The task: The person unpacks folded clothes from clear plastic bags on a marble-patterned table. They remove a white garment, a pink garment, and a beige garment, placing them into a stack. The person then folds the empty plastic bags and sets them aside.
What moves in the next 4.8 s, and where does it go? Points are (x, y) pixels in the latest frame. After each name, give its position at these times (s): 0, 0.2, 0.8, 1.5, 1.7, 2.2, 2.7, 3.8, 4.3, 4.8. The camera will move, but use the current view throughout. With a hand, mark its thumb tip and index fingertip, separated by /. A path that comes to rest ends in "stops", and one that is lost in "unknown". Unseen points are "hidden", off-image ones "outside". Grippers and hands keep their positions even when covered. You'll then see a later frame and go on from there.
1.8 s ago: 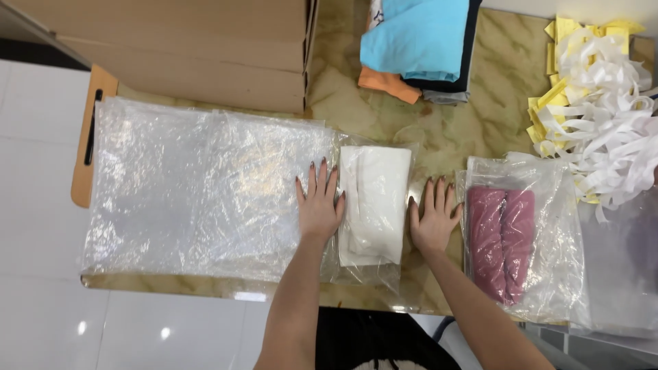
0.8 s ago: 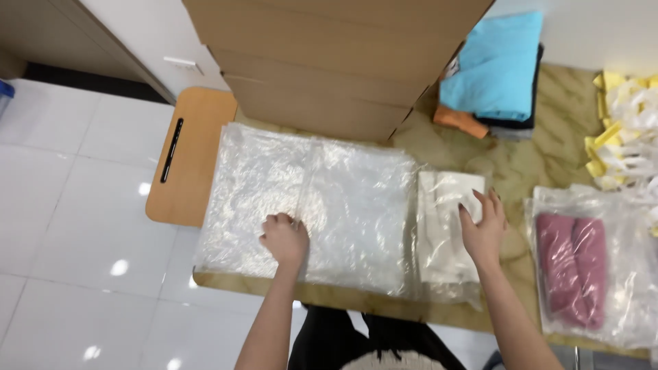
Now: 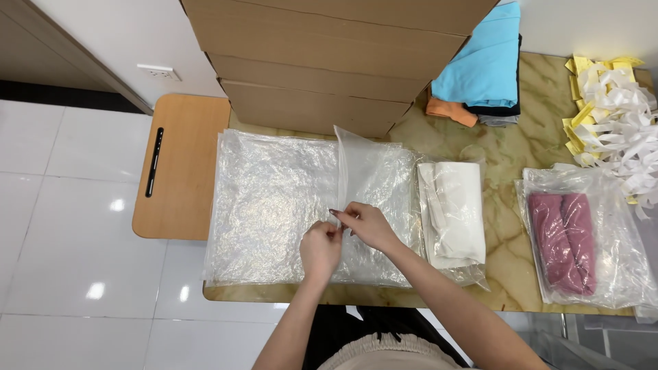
clear plastic zip bag: (401, 214) (404, 213) (410, 214) (413, 213) (413, 214) (415, 215) (415, 216) (399, 218) (402, 228) (384, 231)
left hand: (340, 232)/(339, 235) (349, 231)/(346, 234) (357, 228)/(359, 223) (360, 230)/(367, 227) (358, 232)/(366, 229) (361, 236)/(364, 232) (366, 236)/(368, 234) (322, 220)/(321, 224) (367, 214)/(369, 214) (412, 210)/(405, 203)
right hand: (336, 216)/(341, 222) (348, 216)/(348, 223) (358, 215)/(359, 225) (366, 215)/(363, 225) (365, 216)/(363, 224) (367, 211)/(362, 223) (372, 191)/(367, 204) (368, 221)/(367, 226) (397, 208)/(401, 217) (418, 218)/(412, 218)

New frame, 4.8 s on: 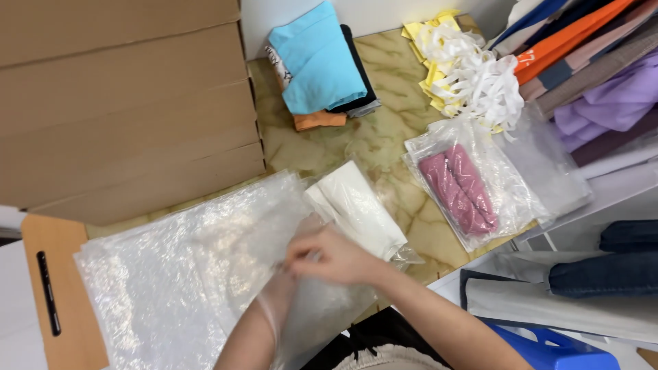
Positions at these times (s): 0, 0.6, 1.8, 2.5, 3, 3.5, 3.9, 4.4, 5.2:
folded white garment: (356, 213) (357, 216) (222, 301) (341, 237) (369, 179) (326, 37) (323, 54) stops
clear plastic zip bag: (306, 259) (308, 255) (352, 240) (344, 235) stops
left hand: (326, 225)/(319, 219) (350, 208)/(341, 215) (230, 281)/(203, 302) (349, 217)/(323, 224) (332, 186)/(334, 191) (319, 224)/(300, 203) (320, 223)/(301, 201) (320, 220)/(302, 198) (265, 277)/(249, 279)
right hand: (289, 268)/(284, 271) (380, 205)/(380, 206) (423, 196)/(423, 199) (349, 217)/(350, 212) (379, 182)/(387, 146) (332, 26)/outside (328, 36)/(345, 12) (344, 74)/(352, 49) (410, 207)/(420, 196)

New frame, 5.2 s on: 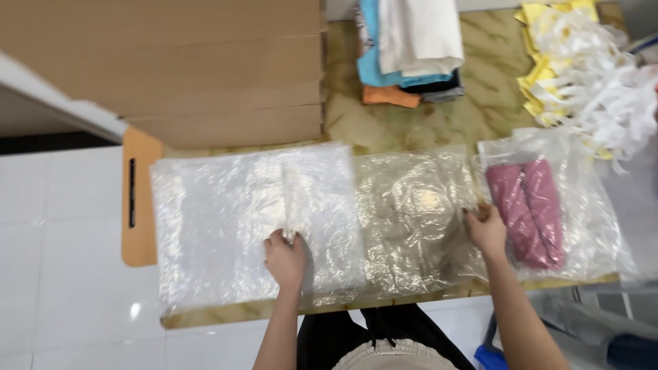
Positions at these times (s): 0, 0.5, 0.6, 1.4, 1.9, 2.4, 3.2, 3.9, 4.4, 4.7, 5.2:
clear plastic zip bag: (383, 226) (346, 227) (314, 226) (268, 223) (241, 227) stops
folded pink garment: (526, 213) (526, 213) (526, 213) (526, 213) (526, 213) (526, 213) (526, 213) (526, 213) (544, 209) (556, 214) (592, 212)
clear plastic zip bag: (543, 207) (543, 207) (543, 207) (543, 207) (543, 207) (543, 207) (540, 210) (561, 208) (561, 208) (538, 208) (557, 210)
left hand: (297, 237)/(282, 233) (229, 250)/(237, 253) (194, 255)/(201, 256) (210, 243)/(182, 230) (371, 226)/(362, 205) (489, 227)/(475, 223) (497, 220)/(489, 225) (510, 211)/(510, 214) (545, 203)/(542, 206) (491, 209)/(471, 207) (493, 203)/(489, 208)
right hand: (464, 215)/(479, 207) (435, 201)/(439, 202) (404, 197)/(406, 195) (305, 228)/(310, 200) (434, 229)/(452, 203) (577, 217)/(615, 207) (587, 217)/(589, 219) (560, 231)/(599, 195) (544, 224)/(565, 194) (559, 221)/(571, 200) (592, 226)/(598, 210)

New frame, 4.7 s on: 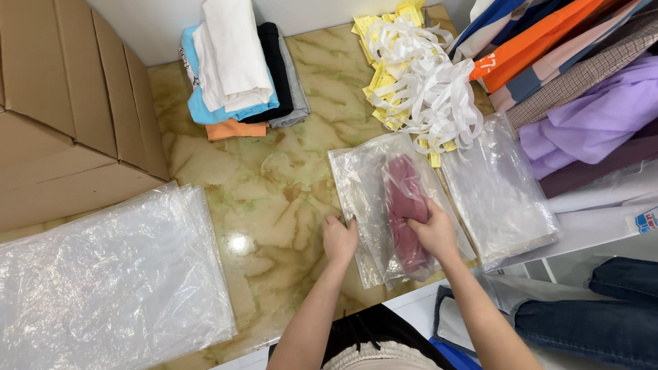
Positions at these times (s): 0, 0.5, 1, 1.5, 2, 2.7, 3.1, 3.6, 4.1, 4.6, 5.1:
folded pink garment: (407, 214) (420, 211) (362, 206) (324, 213) (337, 207) stops
clear plastic zip bag: (391, 212) (394, 214) (306, 235) (271, 241) (274, 240) (256, 250) (246, 254) (252, 250) (248, 251) (251, 235) (245, 237)
left hand: (355, 220)/(339, 221) (343, 217)/(345, 222) (205, 251)/(211, 259) (202, 268)/(208, 272) (199, 273)/(204, 281) (206, 286)/(201, 295) (168, 225)/(167, 220) (182, 216)/(180, 219) (180, 228)/(183, 230) (197, 311)/(198, 313) (199, 309)/(207, 311)
right hand: (405, 222)/(414, 199) (418, 225)/(423, 208) (375, 212)/(376, 198) (309, 222)/(316, 186) (332, 209)/(336, 191) (171, 199)/(170, 201) (172, 206)/(170, 212) (176, 207)/(176, 211) (172, 199)/(176, 204) (193, 152)/(194, 156) (182, 155)/(185, 151)

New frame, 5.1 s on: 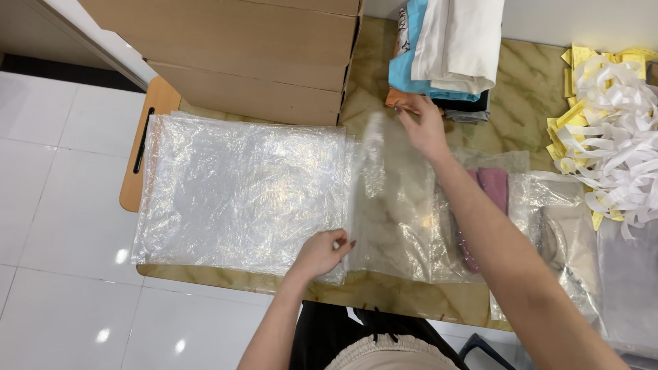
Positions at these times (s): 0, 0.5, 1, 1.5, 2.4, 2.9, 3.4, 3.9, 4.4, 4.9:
folded pink garment: (481, 218) (481, 218) (481, 218) (481, 218) (481, 218) (483, 217) (479, 215) (464, 216) (423, 202) (403, 211)
clear plastic zip bag: (430, 206) (436, 211) (436, 210) (435, 209) (406, 221) (387, 225) (386, 228) (378, 233) (355, 232) (387, 231)
left hand: (349, 246)/(350, 251) (365, 241)/(366, 243) (366, 239)/(364, 239) (349, 235)/(338, 215) (464, 212)/(453, 212) (487, 213)/(455, 197) (497, 218)/(460, 206) (482, 222)/(445, 204) (434, 206)/(402, 191) (402, 215)/(379, 199)
right hand: (397, 106)/(398, 104) (359, 224)/(365, 225) (367, 222)/(365, 230) (370, 227)/(371, 234) (478, 255)/(460, 256) (510, 221)/(524, 219) (506, 219)/(501, 215) (512, 223)/(502, 225) (489, 212)/(482, 219) (519, 209)/(511, 215)

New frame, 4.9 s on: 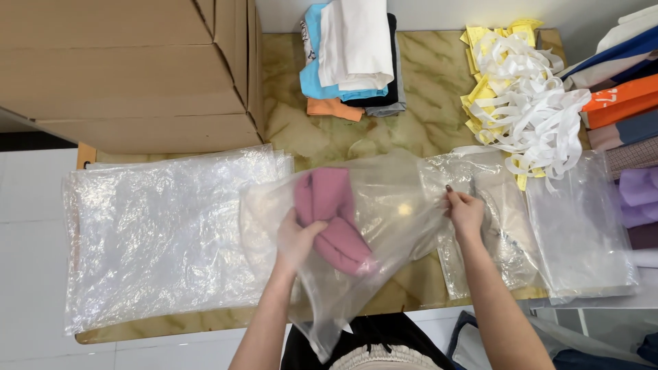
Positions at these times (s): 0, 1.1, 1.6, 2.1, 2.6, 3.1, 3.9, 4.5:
folded pink garment: (333, 219) (328, 215) (398, 202) (453, 98) (421, 70) stops
clear plastic zip bag: (344, 236) (371, 229) (371, 229) (371, 229) (371, 229) (371, 229) (371, 229) (369, 223)
left hand: (328, 225)/(307, 213) (338, 220)/(316, 194) (385, 210)/(376, 183) (343, 208)/(334, 183) (346, 211)/(335, 186) (346, 209)/(336, 184) (327, 223)/(312, 200) (288, 259)/(276, 263)
right hand: (450, 190)/(445, 197) (410, 181)/(432, 160) (390, 204)/(400, 188) (449, 94)/(460, 89) (412, 62)/(434, 42) (411, 90)/(425, 70) (409, 210)/(420, 185) (446, 219)/(458, 214)

